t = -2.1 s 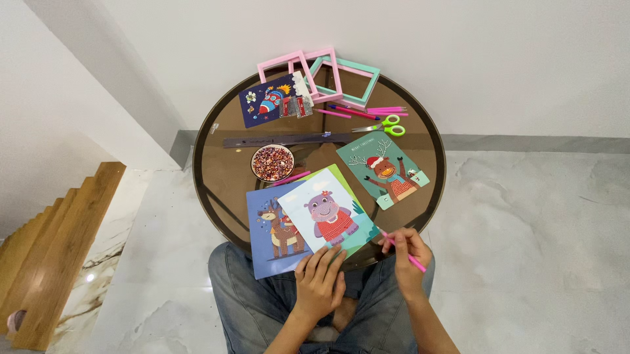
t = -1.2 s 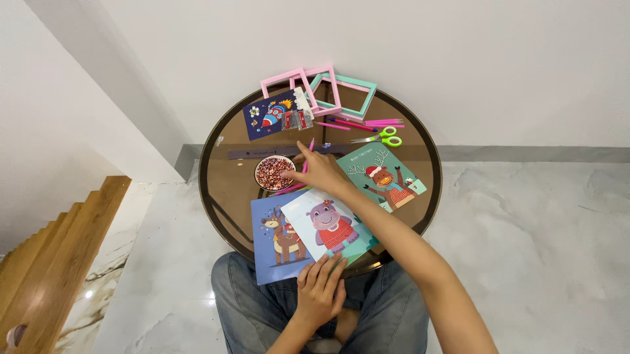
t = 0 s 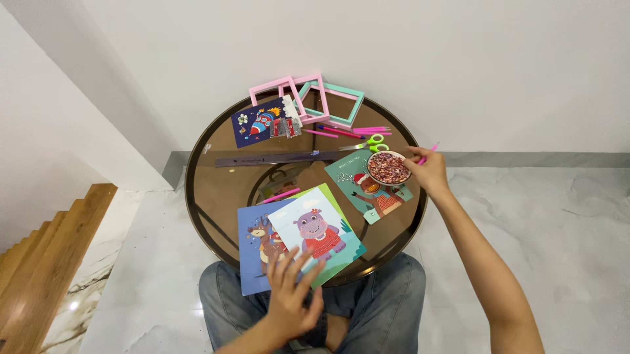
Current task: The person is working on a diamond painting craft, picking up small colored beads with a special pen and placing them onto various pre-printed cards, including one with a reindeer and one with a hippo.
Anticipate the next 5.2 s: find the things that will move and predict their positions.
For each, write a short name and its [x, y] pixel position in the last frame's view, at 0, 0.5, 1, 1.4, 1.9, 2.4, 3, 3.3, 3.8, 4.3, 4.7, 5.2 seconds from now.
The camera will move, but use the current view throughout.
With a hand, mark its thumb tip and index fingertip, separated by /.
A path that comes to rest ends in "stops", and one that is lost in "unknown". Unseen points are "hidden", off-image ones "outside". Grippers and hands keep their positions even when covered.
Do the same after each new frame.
pink diamond painting pen: [426, 156] [446, 171] [456, 171] [461, 174] [487, 181] [486, 184] [434, 188] [420, 185] [413, 186] [413, 181] stops
small bowl of colored beads: [389, 168] [407, 179] [415, 182] [419, 184] [442, 186] [441, 185] [392, 200] [379, 201] [374, 205] stops
teal Christmas reindeer card: [367, 187] [367, 187] [372, 184] [378, 195] [386, 205] [376, 163] [245, 167] [237, 174] [243, 182] stops
left hand: [319, 287]/[324, 263] [349, 177]/[323, 159] [348, 183]/[328, 163] [352, 190]/[337, 168] [364, 210]/[349, 174] [363, 169]/[342, 119] [215, 161]/[212, 146] [210, 170]/[206, 156] [213, 169]/[212, 165] [248, 210]/[244, 195] [259, 246]/[257, 230] [245, 255]/[243, 240]
right hand: [408, 163]/[407, 148] [422, 175]/[425, 162] [430, 177]/[434, 164] [433, 180]/[438, 165] [460, 182]/[465, 168] [460, 183]/[466, 169] [409, 192]/[414, 175] [395, 194]/[397, 177] [386, 197]/[386, 187] [388, 190]/[383, 193] [380, 197]/[381, 196] [392, 188]/[381, 187]

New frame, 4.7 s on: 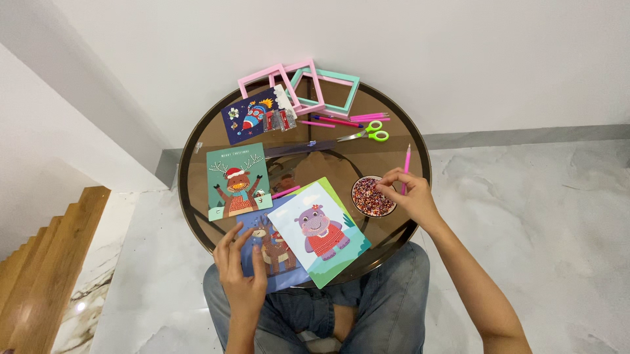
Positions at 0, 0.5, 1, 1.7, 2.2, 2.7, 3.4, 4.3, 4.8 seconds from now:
pink diamond painting pen: [406, 170] [408, 167] [393, 195] [401, 185] [409, 186] [414, 193] [405, 185] [398, 204] [397, 193]
small bowl of colored beads: [373, 197] [373, 197] [373, 197] [373, 197] [373, 197] [373, 197] [373, 197] [374, 196] [374, 183]
left hand: [255, 248]/[252, 232] [241, 258]/[238, 243] [242, 267]/[240, 252] [253, 268]/[253, 252] [262, 273]/[263, 257] [293, 276]/[295, 261] [317, 275]/[316, 262] [331, 287]/[315, 260] [323, 286]/[312, 256]
right hand: [378, 188]/[379, 186] [389, 178]/[378, 177] [379, 214]/[367, 192] [381, 200]/[370, 194] [385, 200]/[380, 179] [384, 200]/[385, 182] [421, 199]/[412, 174] [370, 225]/[385, 179] [376, 206]/[388, 171]

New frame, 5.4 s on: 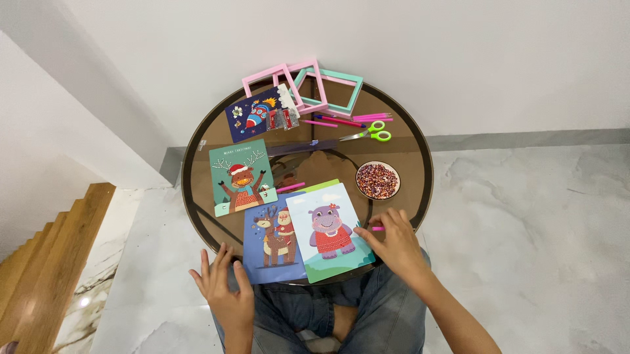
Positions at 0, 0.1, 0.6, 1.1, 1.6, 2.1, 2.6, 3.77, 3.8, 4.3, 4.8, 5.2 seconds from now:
pink diamond painting pen: [379, 229] [370, 230] [359, 232] [366, 304] [405, 308] [478, 304] [476, 305] [424, 271] [422, 274] [418, 269] [383, 295] [376, 304]
hippo picture card: [330, 232] [328, 231] [316, 232] [328, 257] [354, 261] [477, 236] [472, 235] [371, 212] [368, 215] [337, 219] [347, 247] [346, 265]
blue Santa and reindeer card: [276, 237] [276, 237] [281, 235] [295, 237] [312, 242] [312, 242] [318, 261] [202, 210] stops
lime green bee card: [324, 185] [324, 185] [320, 182] [355, 208] [355, 235] [355, 235] [356, 253] [229, 177] stops
small red wax piece: hidden hidden hidden hidden hidden [446, 233] [442, 232] [356, 221] [353, 225] [336, 232] [346, 265] [349, 264]
left hand: [237, 264]/[233, 249] [240, 264]/[240, 254] [276, 270]/[270, 255] [271, 270]/[272, 256] [277, 270]/[280, 260] [319, 289]/[361, 303] [342, 296]/[343, 291] [315, 250]/[314, 244] [326, 249]/[320, 240] [317, 251]/[322, 256] [334, 279]/[336, 264] [342, 284]/[344, 271]
right hand: [357, 232]/[371, 227] [348, 234]/[364, 232] [338, 240]/[349, 228] [354, 289]/[343, 275] [382, 286]/[386, 270] [478, 281]/[497, 283] [472, 281]/[491, 280] [411, 248]/[409, 239] [408, 250]/[408, 240] [396, 245]/[452, 235] [347, 264]/[355, 255] [354, 265]/[354, 262]

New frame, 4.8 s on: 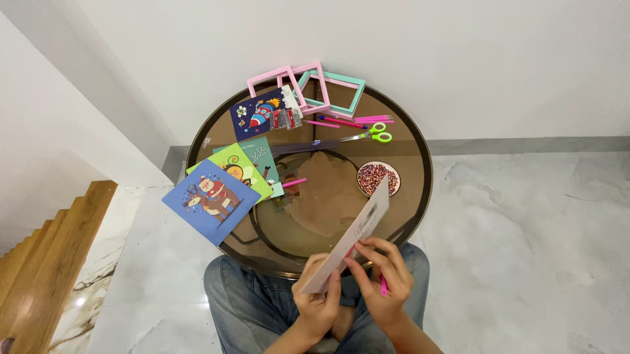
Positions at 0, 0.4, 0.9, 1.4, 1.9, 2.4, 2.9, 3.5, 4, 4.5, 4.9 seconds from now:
pink diamond painting pen: [384, 285] [377, 294] [376, 289] [394, 282] [392, 274] [380, 284] [375, 284] [365, 296] [368, 303] [369, 295] [369, 295]
hippo picture card: [349, 239] [349, 255] [343, 245] [313, 227] [269, 206] stops
small red wax piece: [348, 257] [351, 256] [355, 255] [358, 254] [355, 258] [343, 271] [341, 268] [333, 269] stops
left hand: [336, 270]/[338, 256] [344, 274]/[346, 262] [340, 279]/[341, 264] [308, 268]/[308, 287] [291, 255]/[268, 241] [338, 275]/[339, 267] [335, 269]/[338, 268] [329, 272]/[333, 274] [330, 277]/[330, 276] [332, 276]/[333, 275] [336, 276]/[337, 273]
right hand: [349, 256]/[357, 247] [357, 256]/[356, 253] [348, 256]/[349, 253] [362, 259]/[363, 260] [361, 259]/[359, 256] [349, 272]/[347, 266] [346, 271]/[343, 265] [331, 269]/[330, 266] [335, 273]/[334, 271] [338, 273]/[341, 267] [341, 271]/[341, 267]

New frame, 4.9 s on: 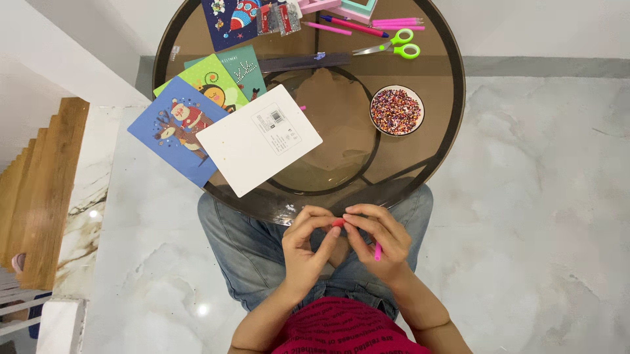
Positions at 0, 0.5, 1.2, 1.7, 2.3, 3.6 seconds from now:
pink diamond painting pen: [378, 250] [383, 234] [456, 174] [442, 177] [381, 179] [452, 97]
hippo picture card: [259, 140] [259, 140] [258, 135] [317, 172] [335, 183] [324, 177]
small red wax piece: [339, 223] [344, 222] [418, 154] [401, 160] [344, 167] hidden
left hand: [340, 226]/[342, 223] [340, 226]/[345, 223] [264, 163]/[267, 143] [285, 177]/[274, 158] [342, 185]/[338, 164] [313, 217]/[314, 198]
right hand: [346, 221]/[347, 217] [344, 220]/[343, 212] [426, 154]/[427, 154] [411, 161]/[409, 162] [349, 170]/[351, 170] [423, 95]/[425, 97]

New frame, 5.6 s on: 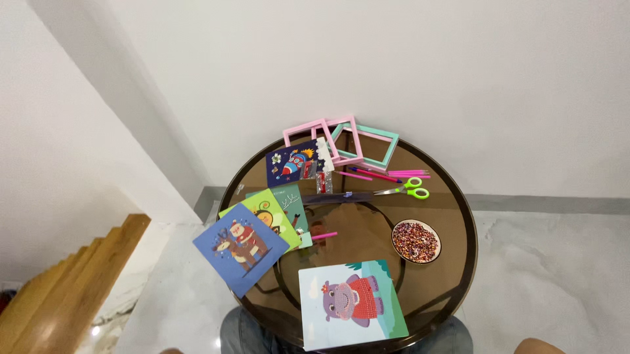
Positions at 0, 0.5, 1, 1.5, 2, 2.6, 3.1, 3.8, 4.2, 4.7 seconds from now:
pink diamond painting pen: hidden hidden outside [443, 328] [403, 338] [381, 290] [375, 263] [411, 289] [395, 307] [386, 314]
hippo picture card: [351, 303] [351, 303] [351, 303] [351, 303] [344, 308] [327, 232] [312, 224] stops
blue Santa and reindeer card: [241, 249] [241, 249] [241, 249] [239, 245] [217, 240] [200, 252] [306, 275] [361, 307] stops

